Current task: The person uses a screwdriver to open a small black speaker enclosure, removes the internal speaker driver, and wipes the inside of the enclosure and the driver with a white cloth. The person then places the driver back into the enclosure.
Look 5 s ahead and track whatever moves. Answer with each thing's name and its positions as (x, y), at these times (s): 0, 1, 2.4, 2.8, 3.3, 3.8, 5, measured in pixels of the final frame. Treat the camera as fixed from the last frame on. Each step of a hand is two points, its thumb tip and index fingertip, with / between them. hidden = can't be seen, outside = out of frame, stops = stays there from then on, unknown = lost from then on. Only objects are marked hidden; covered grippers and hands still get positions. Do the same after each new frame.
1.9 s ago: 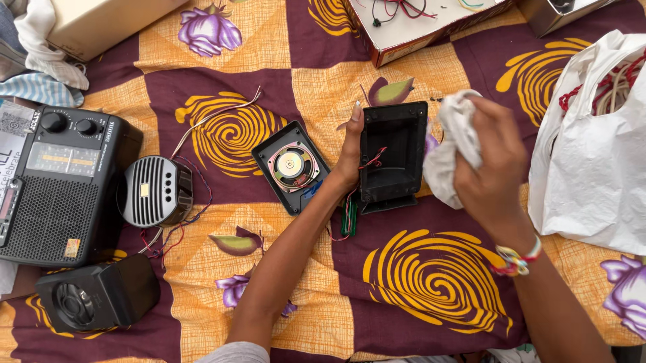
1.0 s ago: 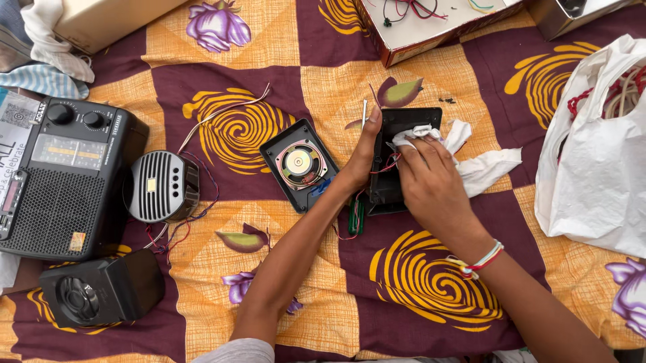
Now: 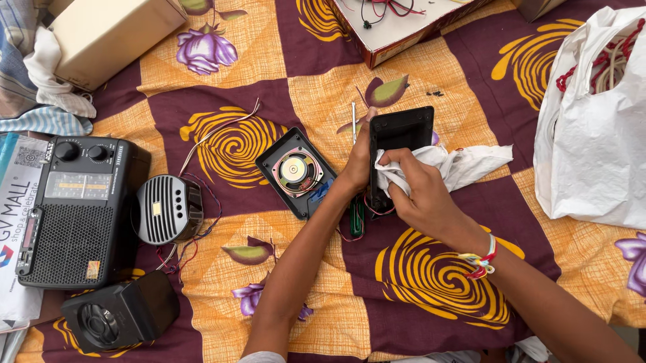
white cloth: (449, 166) (439, 160) (427, 188) (436, 178) (459, 161) (446, 179) (450, 188)
black speaker enclosure shell: (402, 151) (398, 156) (395, 157) (394, 149) (391, 154) (387, 145) (379, 142)
left hand: (367, 120)/(392, 120) (364, 122)/(394, 127) (365, 122)/(395, 123) (363, 117)/(389, 122) (364, 116)/(398, 119) (359, 114)/(394, 117) (333, 100)/(394, 104)
right hand: (396, 180)/(387, 164) (406, 193)/(392, 181) (442, 194)/(431, 175) (384, 211)/(368, 189) (431, 182)/(426, 164) (391, 215)/(384, 203) (446, 187)/(445, 168)

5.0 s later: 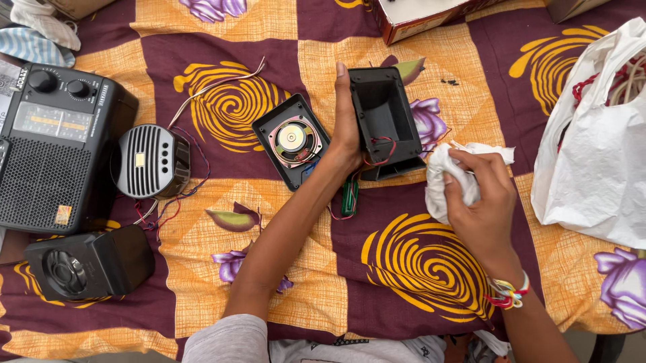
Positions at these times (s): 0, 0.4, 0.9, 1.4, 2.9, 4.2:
white cloth: (454, 176) (464, 160) (498, 154) (453, 138) (378, 143) (381, 122)
black speaker enclosure shell: (385, 121) (387, 115) (414, 91) (388, 81) stops
black panel with speaker driver: (293, 141) (293, 141) (293, 141) (297, 148) (308, 160) (321, 182)
left hand: (344, 67)/(408, 81) (333, 72)/(392, 80) (389, 72)/(366, 64) (287, 123)/(265, 117) (285, 95)/(333, 104) (297, 117)/(353, 123)
right hand: (450, 176)/(452, 155) (412, 174)/(415, 161) (543, 134)/(563, 116) (460, 139)/(464, 126) (303, 155)/(295, 146) (362, 163)/(338, 143)

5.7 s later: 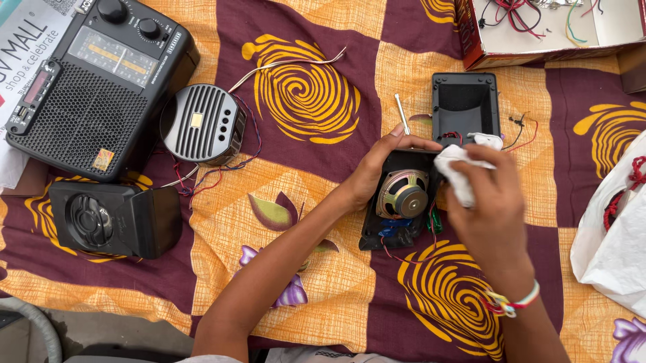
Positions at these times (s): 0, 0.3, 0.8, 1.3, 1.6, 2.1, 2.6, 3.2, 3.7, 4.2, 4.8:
white cloth: (462, 169) (483, 179) (488, 182) (489, 190) (490, 200) (475, 201) (466, 207) (463, 201) (465, 192) (469, 196) (472, 212)
black panel with speaker driver: (401, 200) (399, 191) (407, 191) (408, 185) (395, 175) (398, 174) (399, 178) (402, 175) (401, 175) (399, 180) (404, 180)
left hand: (398, 125)/(437, 148) (396, 122)/(429, 138) (399, 130)/(427, 137) (399, 132)/(423, 133) (370, 109)/(408, 124) (368, 123)/(414, 128) (378, 127)/(422, 135) (383, 128)/(414, 129) (386, 128)/(420, 129) (389, 131)/(420, 130) (394, 133)/(419, 129)
right hand: (449, 183)/(453, 161) (431, 189)/(429, 163) (439, 189)/(451, 172) (437, 201)/(440, 180) (426, 198)/(435, 183) (413, 219)/(411, 201) (404, 238)/(383, 225) (401, 240)/(382, 229) (463, 211)/(452, 194) (451, 236)/(439, 215) (418, 237)/(415, 219)

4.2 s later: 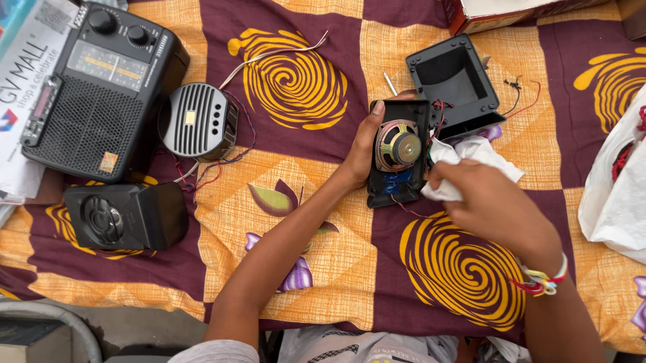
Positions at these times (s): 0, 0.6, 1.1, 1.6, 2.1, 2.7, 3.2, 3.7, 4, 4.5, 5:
white cloth: (469, 161) (477, 179) (484, 177) (494, 185) (555, 164) (508, 177) (506, 177) (507, 178) (505, 176) (512, 175) (517, 167)
right hand: (454, 203)/(440, 183) (423, 209)/(419, 191) (421, 199)/(417, 190) (505, 170)/(507, 163) (485, 160)/(492, 145) (427, 196)/(421, 187) (430, 209)/(418, 189) (441, 197)/(438, 188) (423, 169)/(424, 165) (444, 186)/(457, 168) (440, 205)/(446, 191)

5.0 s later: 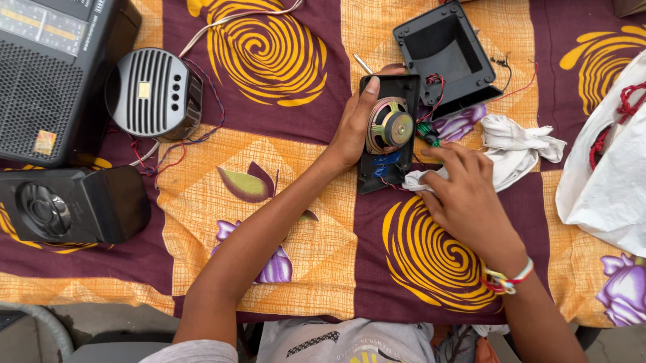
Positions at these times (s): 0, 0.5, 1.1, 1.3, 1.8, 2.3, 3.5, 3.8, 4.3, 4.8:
white cloth: (505, 153) (495, 151) (486, 147) (497, 150) (480, 161) (472, 169) (481, 157) (459, 159) (442, 153) (466, 152)
left hand: (373, 81)/(402, 74) (376, 85)/(402, 80) (379, 83)/(405, 79) (378, 83)/(404, 76) (381, 86)/(409, 80) (380, 85)/(408, 79) (365, 77)/(403, 91) (364, 75)/(410, 80) stops
right hand: (425, 193)/(432, 178) (415, 179)/(405, 165) (417, 169)/(413, 158) (421, 170)/(420, 162) (399, 177)/(393, 165) (378, 180)/(376, 167) (388, 127)/(372, 107) (379, 191)/(368, 175) (402, 108)/(390, 94) (416, 137)/(418, 126)

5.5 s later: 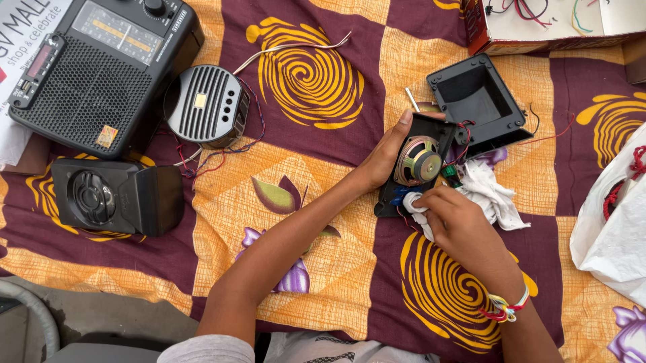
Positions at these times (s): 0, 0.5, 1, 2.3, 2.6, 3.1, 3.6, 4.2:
white cloth: (482, 197) (482, 195) (480, 195) (478, 172) (463, 186) (480, 189) (639, 154) (545, 157)
black panel with speaker driver: (417, 164) (414, 165) (418, 162) (421, 168) (419, 172) (429, 182) (431, 176) (433, 183)
left hand: (406, 111)/(441, 118) (403, 113)/(438, 119) (408, 111)/(442, 118) (417, 113)/(452, 118) (418, 114)/(450, 120) (434, 130)/(452, 128) (434, 136)/(442, 133) (426, 133)/(449, 125)
right hand: (426, 214)/(419, 206) (427, 225)/(412, 209) (403, 215)/(399, 205) (487, 139)/(490, 127) (460, 157)/(451, 138) (496, 161)/(493, 147) outside (535, 155)/(556, 129)

